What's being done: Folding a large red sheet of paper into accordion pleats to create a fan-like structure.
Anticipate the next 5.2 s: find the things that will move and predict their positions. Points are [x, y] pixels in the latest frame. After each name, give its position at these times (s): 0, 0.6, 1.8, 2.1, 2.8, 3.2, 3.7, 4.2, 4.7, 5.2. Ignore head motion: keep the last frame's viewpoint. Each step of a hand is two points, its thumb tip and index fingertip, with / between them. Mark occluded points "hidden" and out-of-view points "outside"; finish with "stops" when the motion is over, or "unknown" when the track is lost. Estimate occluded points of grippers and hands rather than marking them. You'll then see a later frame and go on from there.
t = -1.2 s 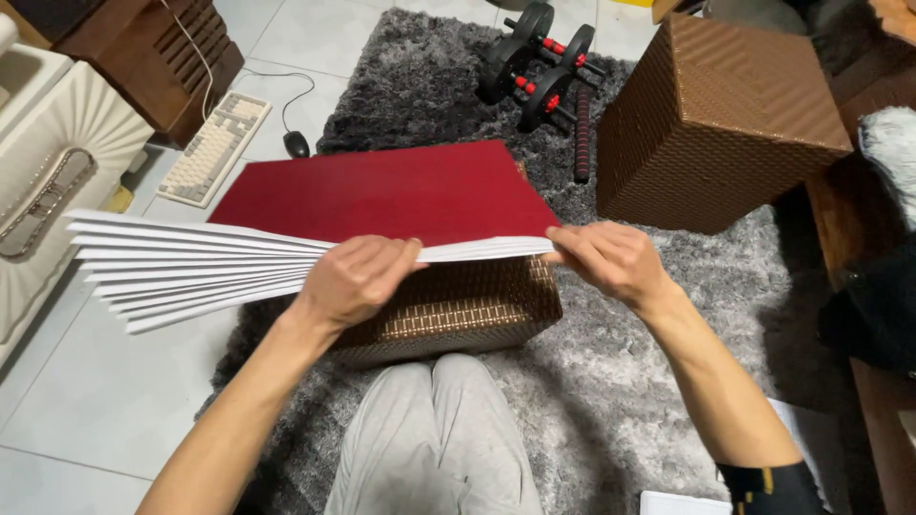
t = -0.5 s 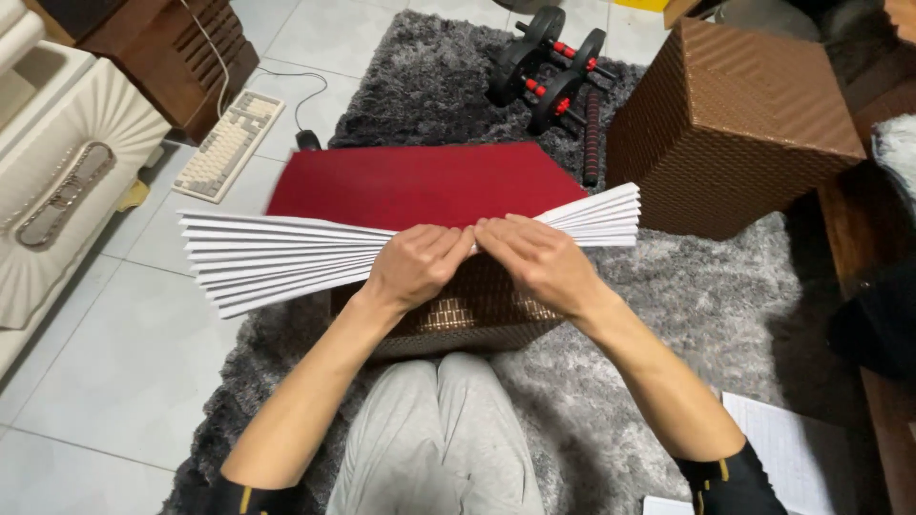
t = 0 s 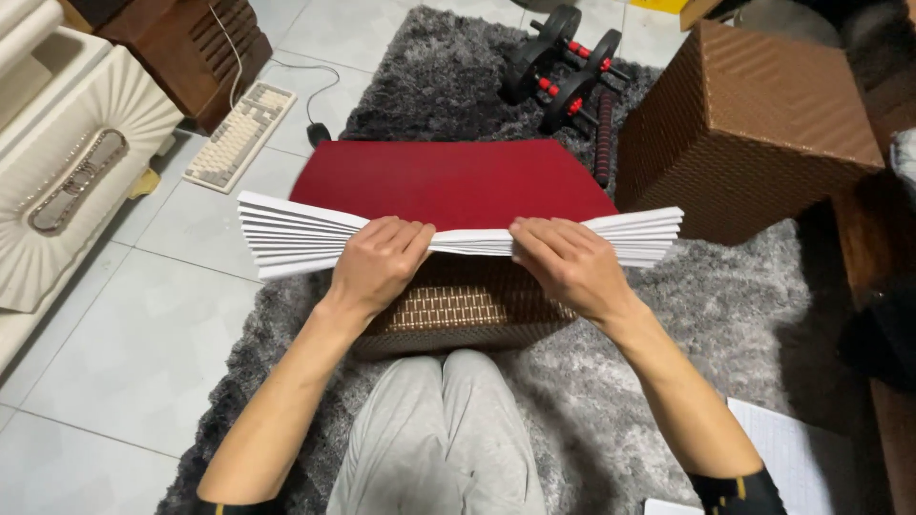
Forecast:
left hand: [430, 240]/[426, 230] [442, 249]/[435, 231] [453, 252]/[450, 219] [460, 264]/[446, 229] [463, 252]/[454, 237] [468, 253]/[457, 239] [468, 255]/[454, 247] [476, 259]/[463, 238] [463, 265]/[458, 244] [468, 262]/[455, 246]
right hand: [518, 247]/[512, 227] [500, 241]/[497, 234] [509, 243]/[506, 236] [506, 247]/[501, 240] [497, 245]/[495, 241] [489, 246]/[485, 239] [499, 255]/[493, 247] [489, 253]/[485, 239] stops

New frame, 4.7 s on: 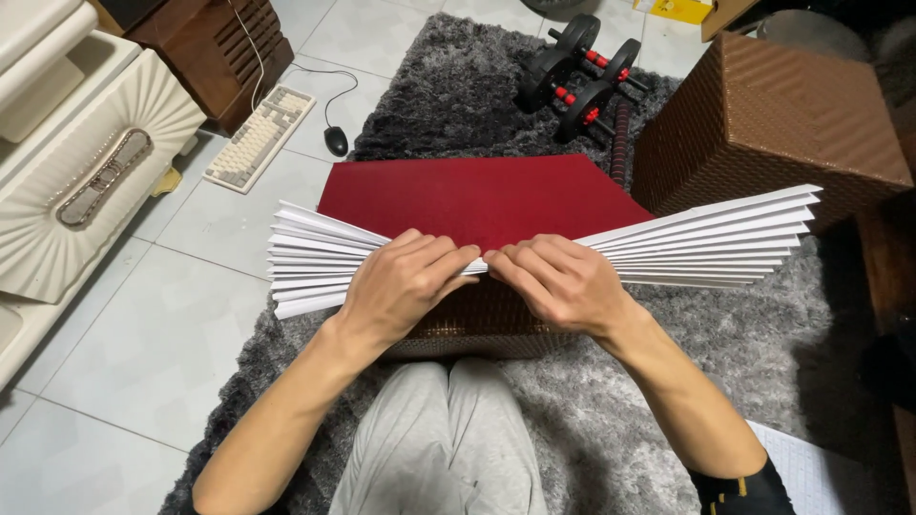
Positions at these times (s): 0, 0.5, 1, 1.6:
white accordion-pleated paper: [484, 265] [481, 264] [483, 257] [485, 243]
left hand: [475, 274]/[470, 252] [480, 271]/[467, 255] [458, 267]/[451, 244] [481, 249]/[473, 231]
right hand: [504, 263]/[497, 254] [503, 267]/[498, 255] [512, 259]/[509, 248] [500, 242]/[497, 235]

